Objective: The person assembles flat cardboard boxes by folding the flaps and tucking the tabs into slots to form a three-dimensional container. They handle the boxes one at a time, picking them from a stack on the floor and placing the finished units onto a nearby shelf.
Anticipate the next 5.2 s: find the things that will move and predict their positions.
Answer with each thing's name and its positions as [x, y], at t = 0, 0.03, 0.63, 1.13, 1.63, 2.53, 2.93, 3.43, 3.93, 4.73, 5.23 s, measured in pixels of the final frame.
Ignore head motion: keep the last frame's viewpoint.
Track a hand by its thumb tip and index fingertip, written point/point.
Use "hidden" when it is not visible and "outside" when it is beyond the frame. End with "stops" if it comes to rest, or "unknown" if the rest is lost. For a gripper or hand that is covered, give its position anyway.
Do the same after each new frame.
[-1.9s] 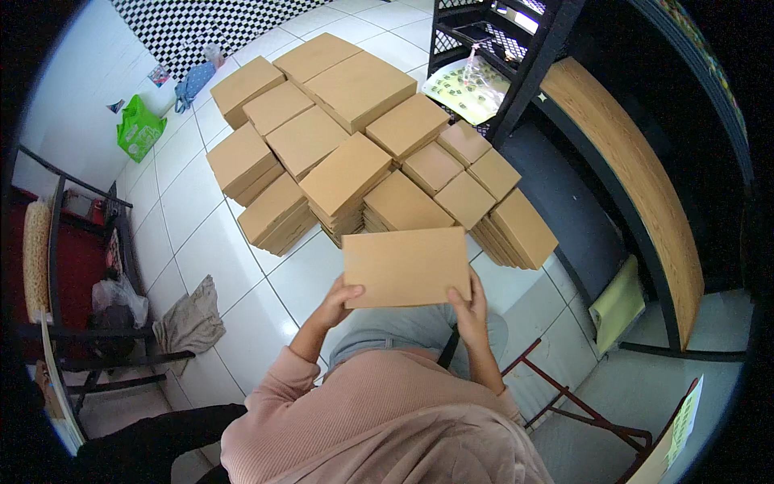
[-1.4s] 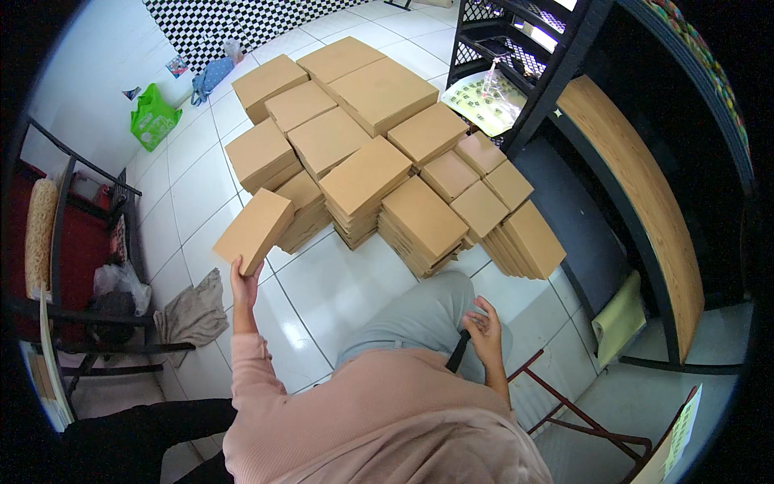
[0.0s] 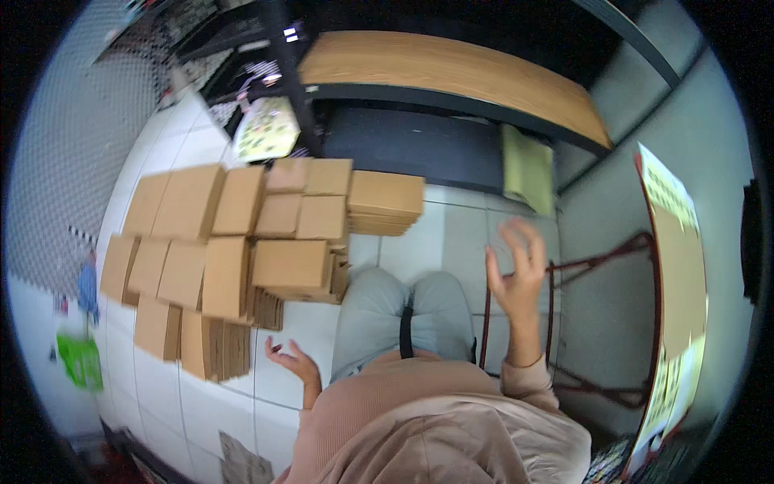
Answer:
die-cut brown cardboard box blank: [681, 278] [681, 278] [681, 278] [681, 278] [706, 254] [711, 253] [702, 260] [686, 268] [688, 270] hidden hidden
left hand: [288, 342]/[269, 338] [302, 330]/[282, 323] [406, 281]/[398, 257] [625, 183]/[636, 165] [650, 219]/[655, 203] [655, 215]/[666, 201] [647, 221]/[661, 194] [633, 232]/[636, 220] [653, 237]/[644, 239] [743, 191]/[737, 194] unknown
right hand: [496, 251]/[506, 226] [519, 249]/[533, 221] [669, 333]/[687, 347] [656, 354]/[676, 362] [661, 345]/[662, 366] [672, 333]/[690, 353] [665, 331]/[684, 352] [654, 334]/[664, 359] [651, 329]/[653, 342] unknown

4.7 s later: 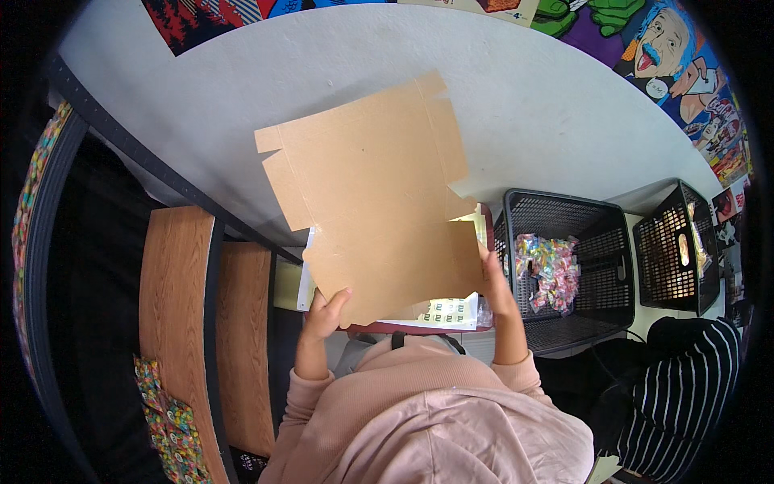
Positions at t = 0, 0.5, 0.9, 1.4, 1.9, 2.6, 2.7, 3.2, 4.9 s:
die-cut brown cardboard box blank: [379, 203] [395, 228] [390, 252] [385, 262] [385, 256] [374, 247] [377, 248] [375, 254] [292, 290]
left hand: [347, 292]/[343, 268] [345, 287]/[342, 257] [355, 288]/[349, 273] [378, 322]/[384, 314] [377, 299]/[376, 295] [382, 278]/[391, 270] [385, 266]/[397, 259] [392, 278]/[401, 268] [338, 323]/[345, 304]
right hand: [487, 252]/[462, 234] [477, 258]/[483, 231] [417, 312]/[409, 300] [408, 314]/[404, 308] [402, 299]/[403, 293] [403, 257]/[398, 248] [404, 268]/[397, 256] [424, 285]/[407, 275] [376, 287]/[370, 301]

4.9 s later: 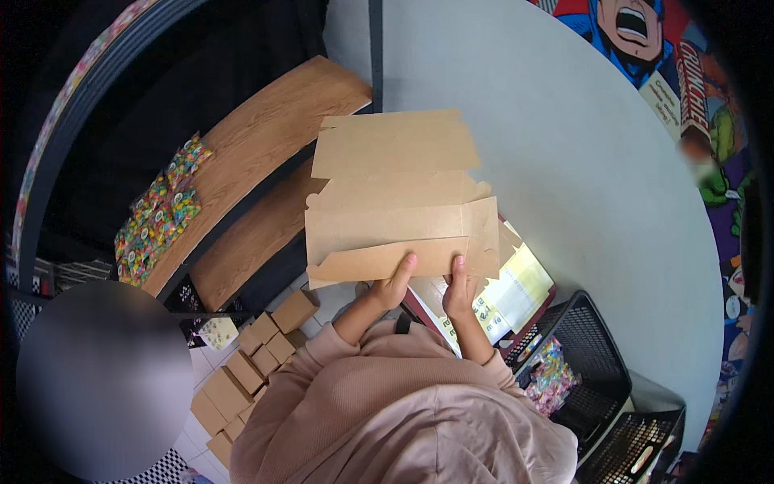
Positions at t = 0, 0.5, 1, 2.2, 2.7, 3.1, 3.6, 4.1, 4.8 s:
die-cut brown cardboard box blank: [399, 197] [446, 181] [489, 193] [509, 220] [505, 225] [511, 225] [518, 205] [533, 214] [516, 246]
left hand: [403, 255]/[418, 248] [383, 244]/[395, 229] [429, 254]/[440, 260] [465, 259]/[477, 252] [462, 284]/[469, 277] [469, 290]/[477, 280] [472, 265]/[484, 254] [478, 275]/[490, 266] [471, 225]/[475, 215]
right hand: [464, 253]/[447, 260] [492, 264]/[478, 262] [503, 274]/[487, 276] [500, 319]/[493, 311] [522, 295]/[528, 297] [526, 285]/[535, 290] [556, 300]/[550, 289] [546, 279]/[543, 275] [541, 288]/[544, 291]

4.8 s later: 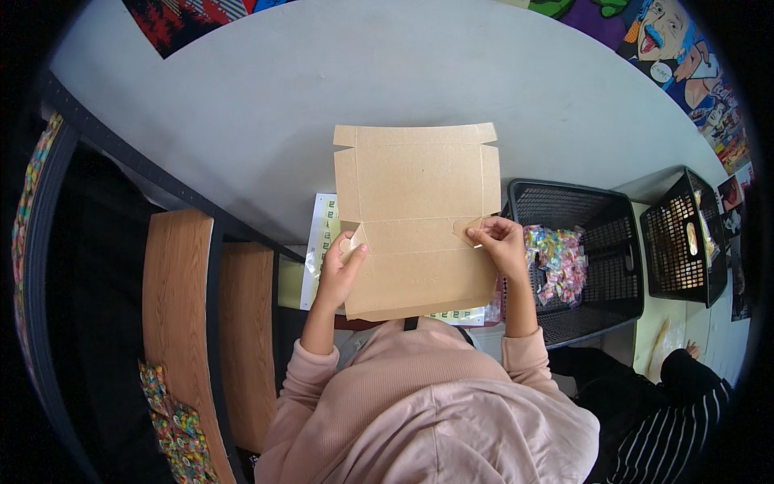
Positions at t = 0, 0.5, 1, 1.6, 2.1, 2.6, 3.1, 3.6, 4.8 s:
die-cut brown cardboard box blank: [417, 223] [411, 234] [412, 259] [396, 259] [393, 266] [394, 265] [395, 274] [391, 271] [391, 266]
left hand: [365, 247]/[362, 233] [357, 260]/[343, 239] [343, 282]/[356, 263] [347, 269]/[351, 250] [352, 276]/[356, 269] [353, 283]/[357, 271] [363, 314]/[361, 303] [371, 312]/[348, 285] [403, 311]/[364, 283]
right hand: [471, 231]/[476, 230] [454, 265]/[461, 262] [470, 256]/[475, 253] [456, 264]/[462, 261] [453, 255]/[454, 263] [438, 279]/[447, 271] [426, 283]/[430, 274] [431, 306]/[443, 285] [411, 315]/[418, 282]

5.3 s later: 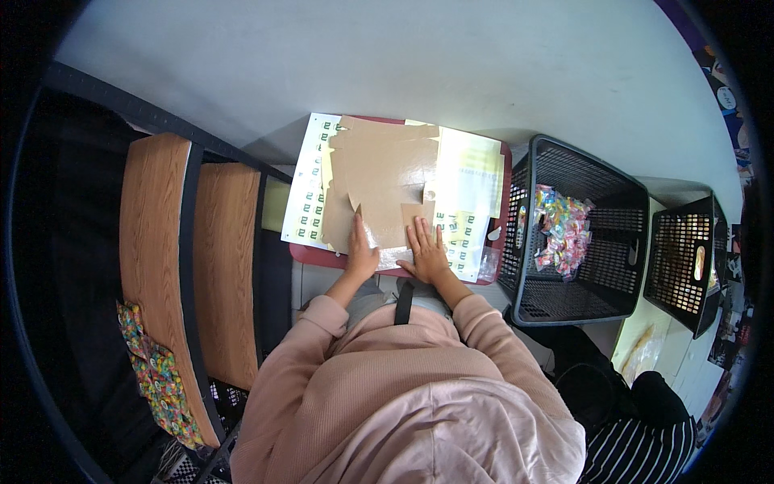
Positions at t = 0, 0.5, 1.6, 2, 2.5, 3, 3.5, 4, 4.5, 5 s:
die-cut brown cardboard box blank: [385, 200] [384, 201] [390, 204] [390, 204] [394, 201] [393, 205] [396, 210] [394, 200] [384, 211] [400, 203]
left hand: [381, 247]/[355, 216] [354, 253]/[339, 228] [376, 238]/[372, 230] [377, 245]/[374, 237] [380, 233]/[382, 233] [369, 224]/[374, 227] [357, 220]/[367, 220] [360, 232]/[367, 233] [351, 238]/[348, 232] [369, 247]/[370, 233]
right hand: [398, 261]/[410, 225] [399, 260]/[402, 228] [379, 235]/[378, 236] [387, 241]/[393, 224] [392, 243]/[396, 224] [399, 241]/[398, 228] [451, 232]/[440, 238] [436, 231]/[437, 233] [429, 238]/[436, 227] [478, 235]/[453, 226]

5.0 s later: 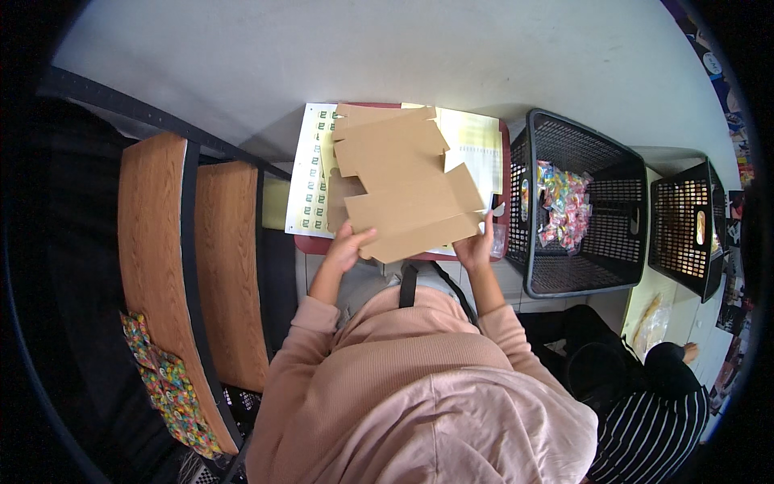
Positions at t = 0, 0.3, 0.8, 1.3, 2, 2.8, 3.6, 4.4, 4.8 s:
die-cut brown cardboard box blank: [404, 185] [416, 178] [406, 207] [412, 202] [410, 200] [385, 211] stops
left hand: [376, 231]/[375, 218] [415, 252]/[413, 229] [412, 242]/[406, 208] [406, 246]/[411, 180] [404, 247]/[409, 180] [390, 209]/[387, 191] [405, 233]/[395, 191] [404, 234]/[394, 191] [397, 239]/[395, 190]
right hand: [484, 211]/[458, 205] [458, 228]/[459, 215] [461, 207]/[465, 198] [457, 212]/[460, 199] [447, 215]/[454, 199] [391, 224]/[408, 197] [384, 231]/[404, 198] [400, 224]/[416, 186] [404, 260]/[419, 227]

